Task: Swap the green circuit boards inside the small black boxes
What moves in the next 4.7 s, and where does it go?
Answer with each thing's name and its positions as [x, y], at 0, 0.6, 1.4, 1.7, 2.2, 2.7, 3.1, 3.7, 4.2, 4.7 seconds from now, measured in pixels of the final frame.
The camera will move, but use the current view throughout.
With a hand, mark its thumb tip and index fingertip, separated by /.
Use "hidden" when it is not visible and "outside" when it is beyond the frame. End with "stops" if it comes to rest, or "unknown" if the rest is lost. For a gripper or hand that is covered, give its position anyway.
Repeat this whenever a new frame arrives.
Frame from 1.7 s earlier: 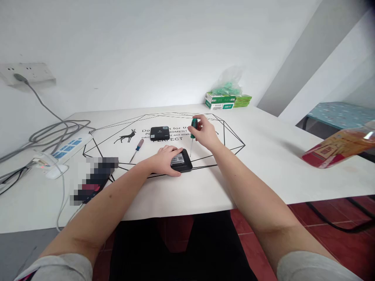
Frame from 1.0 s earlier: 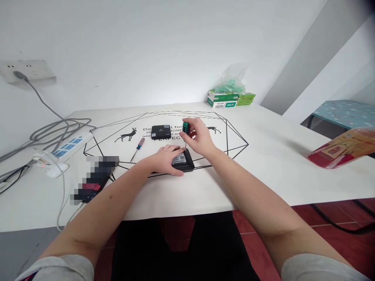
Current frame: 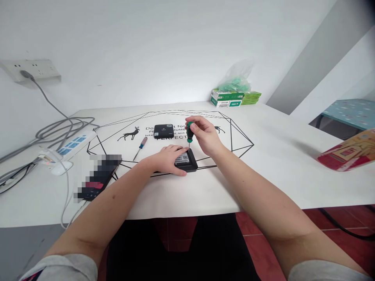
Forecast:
right hand: [189, 125]/[187, 122] [193, 121]/[189, 123] [195, 123]/[188, 126] [182, 132]/[194, 124] [196, 125]/[187, 124] [183, 133]/[192, 124] [192, 131]/[186, 122] [183, 130]/[188, 125] [194, 126]/[185, 122] [186, 130]/[188, 117]

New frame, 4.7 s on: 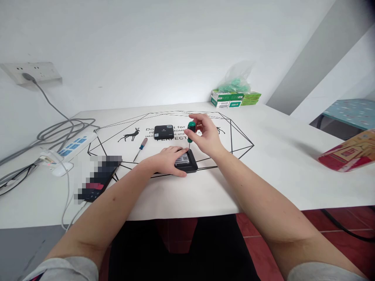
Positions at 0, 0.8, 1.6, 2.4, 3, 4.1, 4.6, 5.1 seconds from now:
open black box with white label: [186, 161] [186, 161] [186, 161] [182, 160] [195, 163] stops
left hand: [186, 176]/[188, 150] [187, 177]/[189, 149] [187, 177]/[188, 150] [175, 148]/[174, 152] [165, 170]/[168, 151] [192, 183]/[183, 148] stops
right hand: [186, 131]/[188, 118] [189, 129]/[185, 124] [186, 130]/[189, 117] [192, 122]/[200, 113] [189, 127]/[194, 118] [185, 133]/[186, 121] [180, 134]/[179, 125] [188, 127]/[183, 125]

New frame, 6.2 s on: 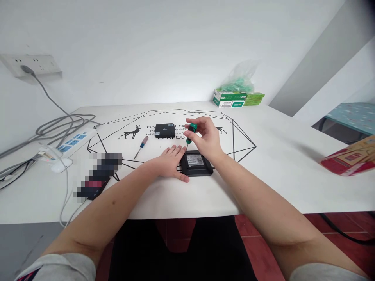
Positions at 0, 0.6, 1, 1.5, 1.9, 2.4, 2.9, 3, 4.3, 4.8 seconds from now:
right hand: [184, 132]/[190, 123] [196, 127]/[186, 126] [185, 132]/[190, 122] [190, 129]/[194, 119] stops

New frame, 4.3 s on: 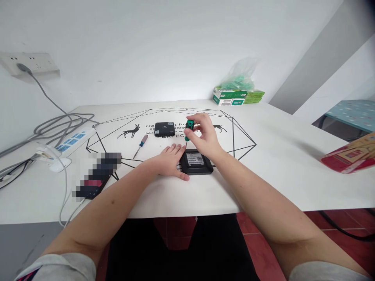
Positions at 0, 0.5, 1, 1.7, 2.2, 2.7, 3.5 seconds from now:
right hand: [186, 130]/[186, 120] [188, 130]/[184, 119] [188, 131]/[185, 118] [189, 130]/[184, 119] [189, 129]/[184, 119] [188, 133]/[187, 117] [190, 129]/[192, 115]

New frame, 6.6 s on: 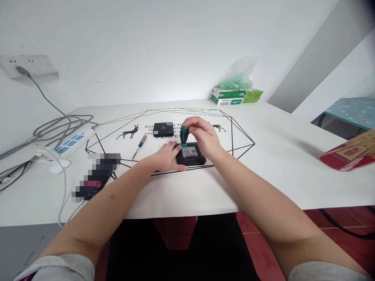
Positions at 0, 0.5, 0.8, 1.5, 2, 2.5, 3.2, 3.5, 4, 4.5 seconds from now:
green and black screwdriver: [184, 140] [186, 139] [184, 139] [185, 139] [182, 140] [186, 138] [184, 138] [184, 138] [186, 137] [191, 129]
left hand: [188, 169]/[182, 146] [187, 169]/[182, 147] [188, 170]/[180, 146] [188, 169]/[181, 146] [188, 169]/[181, 146] [188, 169]/[182, 146] [188, 170]/[182, 146] [188, 170]/[183, 145] [188, 169]/[182, 144] [184, 152]/[181, 143]
right hand: [189, 128]/[184, 127] [182, 133]/[186, 127] [187, 130]/[181, 127] [182, 132]/[183, 126] [187, 128]/[179, 127] [182, 131]/[185, 126] [180, 134]/[184, 125] [179, 136]/[183, 125] [182, 131]/[187, 122] [192, 120]/[200, 112]

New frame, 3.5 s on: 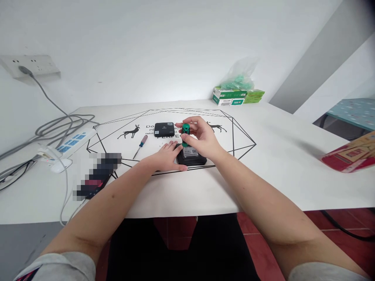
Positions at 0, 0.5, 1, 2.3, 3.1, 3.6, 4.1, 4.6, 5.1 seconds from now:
green and black screwdriver: [185, 138] [187, 137] [192, 130] [205, 135] [205, 141] stops
open black box with white label: [192, 155] [192, 155] [192, 155] [192, 155] [189, 155] [180, 154] stops
small blue and red screwdriver: [141, 145] [141, 145] [141, 145] [154, 140] [161, 135] [156, 132] stops
left hand: [188, 170]/[183, 145] [189, 170]/[183, 144] [185, 152]/[182, 143] [153, 129]/[152, 133] [159, 124]/[154, 128] [155, 121]/[149, 124] [158, 122]/[151, 124] [157, 123]/[153, 124] [161, 132]/[155, 115]
right hand: [180, 136]/[184, 125] [183, 131]/[188, 122] [193, 120]/[201, 113] [203, 138]/[203, 136] [193, 169]/[180, 146] [181, 168]/[172, 144] stops

